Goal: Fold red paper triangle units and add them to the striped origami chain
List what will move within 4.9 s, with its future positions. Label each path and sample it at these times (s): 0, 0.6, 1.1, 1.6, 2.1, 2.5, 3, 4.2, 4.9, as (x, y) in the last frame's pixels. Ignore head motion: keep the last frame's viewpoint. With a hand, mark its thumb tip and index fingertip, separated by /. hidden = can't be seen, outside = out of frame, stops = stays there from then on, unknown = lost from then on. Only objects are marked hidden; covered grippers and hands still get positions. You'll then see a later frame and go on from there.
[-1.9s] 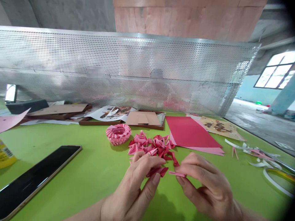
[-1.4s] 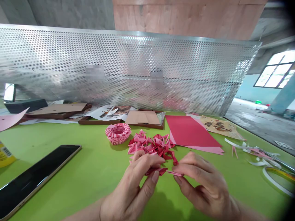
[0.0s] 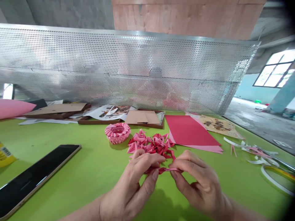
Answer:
red and pink striped origami chain: (156, 170) (154, 169) (154, 171) (154, 172) (154, 171) (154, 172) (150, 167) (138, 191) (136, 200)
pink paper triangle unit: (171, 169) (171, 169) (170, 172) (171, 168) (171, 172) (169, 175) (164, 161) (163, 160) (161, 163)
left hand: (154, 175)/(166, 164) (155, 172)/(165, 168) (156, 174)/(164, 174) (157, 173)/(165, 174) (157, 173)/(165, 172) (158, 176)/(165, 178) (159, 169)/(166, 164) (158, 156)/(161, 159) (159, 160)/(162, 164)
right hand: (174, 173)/(170, 174) (173, 171)/(169, 171) (174, 174)/(169, 174) (172, 170)/(170, 175) (171, 175)/(169, 177) (171, 176)/(165, 177) (173, 164)/(162, 154) (165, 161)/(160, 158) (161, 165)/(157, 162)

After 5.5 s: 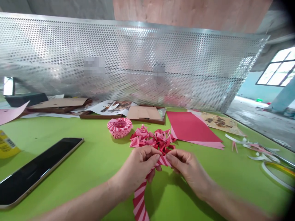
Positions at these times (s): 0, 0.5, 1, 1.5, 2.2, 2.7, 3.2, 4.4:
red and pink striped origami chain: (140, 192) (140, 190) (143, 187) (150, 169) (144, 185) (142, 188) (142, 174) (146, 183)
left hand: (161, 155)/(164, 160) (162, 152)/(164, 159) (160, 160)/(168, 154) (162, 162)/(170, 157) (162, 160)/(166, 155) (163, 159)/(166, 156) (156, 146)/(152, 144) (160, 154)/(159, 152)
right hand: (165, 155)/(167, 165) (165, 154)/(167, 164) (166, 153)/(167, 164) (166, 156)/(166, 167) (167, 154)/(165, 164) (167, 152)/(163, 161) (181, 135)/(177, 134) (179, 148)/(173, 146)

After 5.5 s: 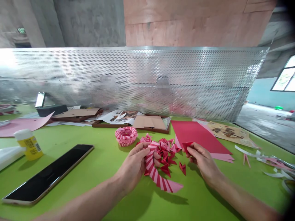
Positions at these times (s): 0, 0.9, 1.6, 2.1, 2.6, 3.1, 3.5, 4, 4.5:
red and pink striped origami chain: (153, 173) (151, 185) (155, 195) (152, 195) (153, 194) (153, 196) (154, 198) stops
red paper triangle unit: (187, 147) (181, 151) (175, 170) (173, 170) (171, 167) (170, 167) (173, 169) (178, 170) (174, 171)
left hand: (149, 150)/(152, 147) (154, 155)/(158, 150) (172, 171)/(172, 174) (172, 171)/(170, 174) (170, 169)/(170, 168) (169, 165)/(170, 171) (171, 170)/(172, 172) (173, 175)/(173, 167) (171, 170)/(172, 171)
right hand: (187, 148)/(184, 150) (183, 153)/(179, 153) (176, 171)/(169, 167) (176, 168)/(170, 170) (176, 168)/(175, 175) (180, 166)/(174, 164) (175, 178)/(171, 169) (178, 174)/(175, 171) (180, 174)/(177, 175)

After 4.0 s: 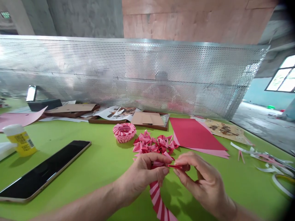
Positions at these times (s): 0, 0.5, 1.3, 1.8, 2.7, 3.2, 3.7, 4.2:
red and pink striped origami chain: (156, 194) (154, 194) (154, 196) (153, 199) (155, 171) (159, 165) (159, 162) (161, 164)
red paper triangle unit: (177, 166) (173, 168) (171, 161) (171, 169) (184, 146) (185, 151) (182, 161) (183, 165)
left hand: (172, 172)/(172, 163) (171, 166)/(172, 168) (173, 165)/(177, 169) (173, 168)/(172, 179) (158, 150)/(161, 151) (161, 152)/(166, 159) (168, 163)/(173, 164) (168, 166)/(174, 165)
right hand: (177, 170)/(175, 167) (179, 171)/(176, 172) (172, 173)/(170, 171) (172, 173)/(169, 165) (186, 148)/(185, 149) (187, 157)/(184, 154) (186, 165)/(183, 164) (186, 169)/(182, 167)

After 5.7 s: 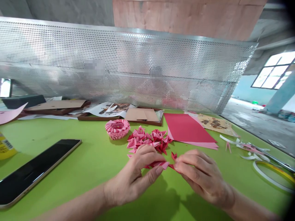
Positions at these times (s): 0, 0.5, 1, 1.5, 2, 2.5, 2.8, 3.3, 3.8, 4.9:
red paper triangle unit: (172, 166) (173, 168) (173, 171) (173, 171) (173, 171) (173, 172) (174, 172) (177, 165) (177, 172) (178, 176)
left hand: (164, 168)/(169, 166) (164, 169)/(169, 167) (164, 175)/(171, 170) (163, 171)/(170, 166) (165, 173)/(173, 171) (165, 172)/(172, 171) (165, 173)/(172, 169) (166, 163)/(170, 165) (163, 169)/(171, 168) (165, 175)/(171, 169)
right hand: (183, 172)/(172, 169) (183, 172)/(173, 170) (188, 178)/(176, 175) (186, 177)/(176, 175) (185, 175)/(174, 173) (185, 178)/(174, 174) (182, 174)/(173, 174) (179, 167)/(173, 168) (182, 173)/(172, 173) (181, 176)/(174, 175)

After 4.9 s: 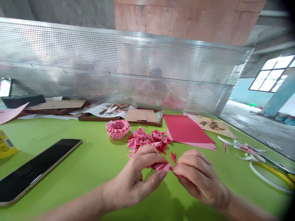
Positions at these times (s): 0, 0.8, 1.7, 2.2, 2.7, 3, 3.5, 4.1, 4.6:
left hand: (164, 172)/(170, 167) (165, 172)/(170, 171) (165, 173)/(171, 169) (165, 173)/(171, 170) (165, 171)/(171, 169) (166, 168)/(169, 169) (166, 166)/(169, 166) (166, 172)/(170, 170) (161, 175)/(170, 169)
right hand: (180, 173)/(173, 173) (180, 173)/(172, 173) (179, 173)/(173, 173) (179, 174)/(172, 172) (176, 174)/(170, 171) (176, 172)/(169, 168) (176, 169)/(171, 166) (177, 173)/(171, 175) (183, 174)/(175, 176)

